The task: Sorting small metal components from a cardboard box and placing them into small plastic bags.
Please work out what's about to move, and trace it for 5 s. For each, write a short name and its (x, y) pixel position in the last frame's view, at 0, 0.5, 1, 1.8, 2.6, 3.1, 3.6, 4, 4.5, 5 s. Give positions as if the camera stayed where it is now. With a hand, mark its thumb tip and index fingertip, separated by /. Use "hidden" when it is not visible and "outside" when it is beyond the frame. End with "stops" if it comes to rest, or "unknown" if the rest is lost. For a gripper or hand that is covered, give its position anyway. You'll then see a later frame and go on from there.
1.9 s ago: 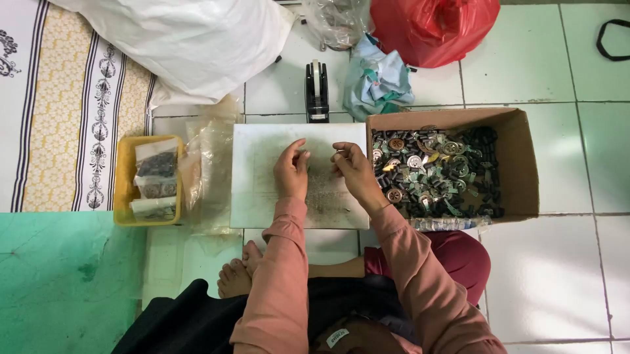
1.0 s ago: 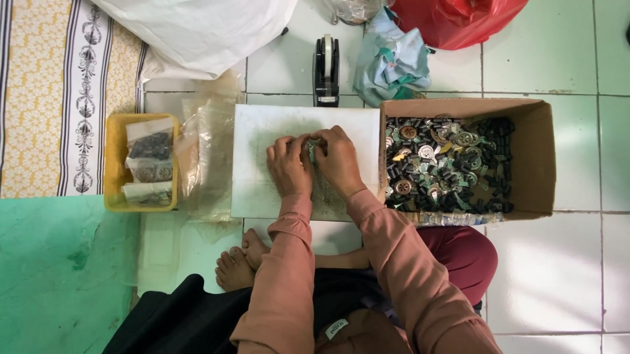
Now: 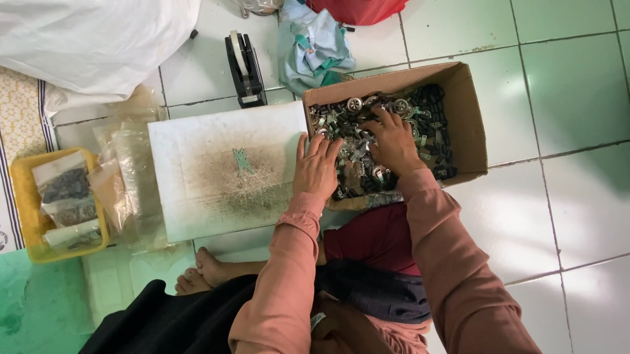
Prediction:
right hand: (372, 147)/(366, 129) (367, 165)/(367, 157) (374, 167)/(385, 146) (357, 151)/(358, 143) (352, 142)/(358, 115) (372, 169)/(362, 160) (378, 140)/(382, 124) (377, 153)/(376, 143) (345, 148)/(342, 133) (355, 145)/(354, 141)

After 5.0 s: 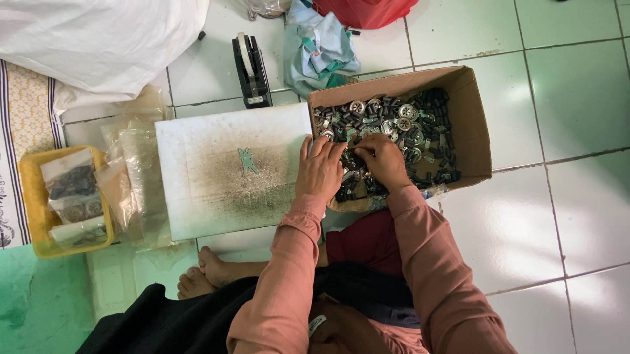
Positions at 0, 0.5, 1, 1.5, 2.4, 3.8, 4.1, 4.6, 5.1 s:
small green metal piece: hidden (349, 153) (346, 151) (343, 159) hidden (346, 142) (348, 143) (339, 147) (258, 151)
left hand: (338, 161)/(343, 144) (343, 160)/(343, 152) (347, 157)/(338, 157) (344, 160)/(338, 159) (337, 161)/(336, 165) (336, 152)/(342, 138) (337, 153)/(343, 140) (333, 151)/(338, 139) (259, 150)/(251, 138)
right hand: (358, 149)/(357, 145) (349, 156)/(350, 152) (353, 153)/(354, 154) (363, 147)/(367, 139) (364, 148)/(369, 138) (353, 151)/(355, 141) (362, 137)/(363, 136) (347, 151)/(348, 151) (268, 159)/(266, 147)

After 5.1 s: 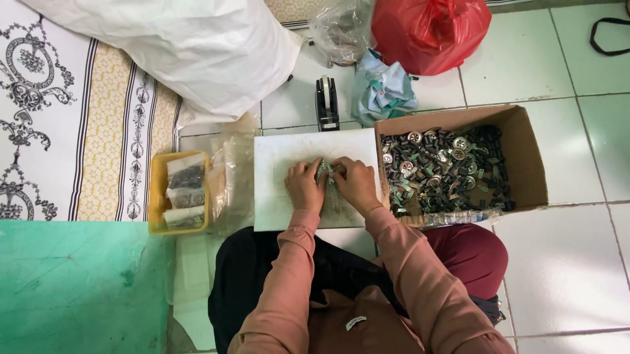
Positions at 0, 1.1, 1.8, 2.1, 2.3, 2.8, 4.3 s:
small green metal piece: (326, 169) (306, 188) stops
small green metal piece: hidden hidden hidden hidden hidden (427, 184) (400, 191)
left hand: (326, 169)/(321, 159) (420, 198)/(428, 196) (393, 194)/(394, 190) (394, 195)/(393, 192) (394, 194)/(394, 192) (394, 194)/(394, 191) (400, 190)/(403, 174)
right hand: (333, 176)/(333, 167) (457, 179)/(474, 167) (421, 174)/(419, 166) (435, 177)/(438, 165) (422, 185)/(420, 174) (430, 183)/(429, 173) (414, 185)/(409, 184)

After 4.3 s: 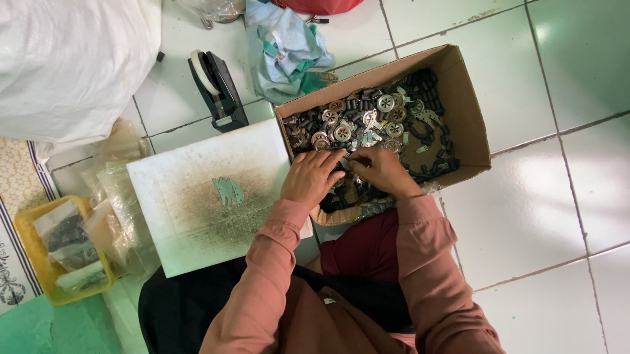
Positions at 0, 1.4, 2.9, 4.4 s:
small green metal piece: (348, 157) (221, 189) (226, 172) (226, 172)
left hand: (341, 170)/(341, 148) (212, 185)/(207, 175) (348, 158)/(344, 148) (351, 126)/(354, 127)
right hand: (355, 161)/(350, 158) (233, 188)/(219, 186) (388, 142)/(388, 137) (378, 130)/(376, 122)

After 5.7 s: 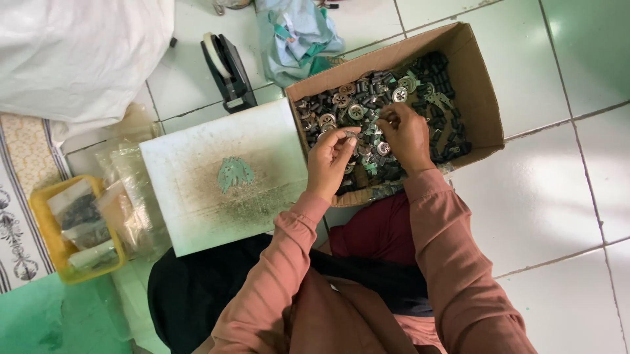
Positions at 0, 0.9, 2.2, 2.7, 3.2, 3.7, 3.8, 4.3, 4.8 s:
small green metal piece: (351, 135) (217, 197) (226, 194) stops
left hand: (353, 138)/(357, 127) (210, 199)/(202, 185) (204, 195)/(197, 181) (203, 189)/(195, 176) (201, 190)/(192, 176) (367, 282)/(356, 256) (369, 273)/(356, 261) (367, 238)/(356, 232) (353, 228)/(360, 221)
right hand: (376, 124)/(382, 113) (229, 201)/(224, 190) (353, 141)/(354, 133) (354, 145)/(356, 137) (356, 146)/(359, 140) (352, 137)/(352, 133) (348, 142)/(350, 140) (369, 241)/(380, 235) (374, 236)/(369, 228)

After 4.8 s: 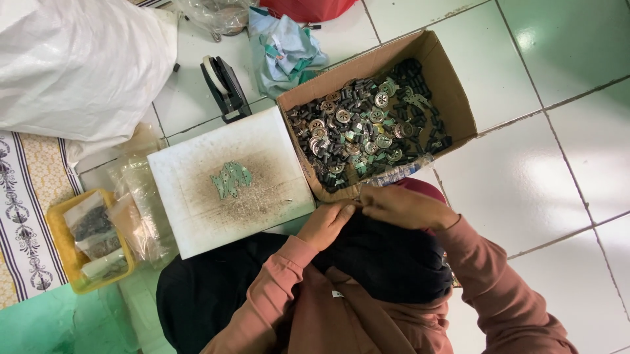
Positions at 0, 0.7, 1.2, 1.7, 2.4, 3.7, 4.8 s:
left hand: (349, 207)/(356, 204) (351, 213)/(357, 200) (345, 189)/(352, 180) (319, 174)/(320, 176) (321, 174)/(326, 175) (318, 173)/(326, 167) (317, 175)/(323, 180)
right hand: (369, 213)/(365, 207) (427, 173)/(436, 176) (410, 154)/(413, 145) (308, 151)/(300, 124) (378, 142)/(371, 139) (354, 153)/(351, 132) (348, 151)/(350, 142)

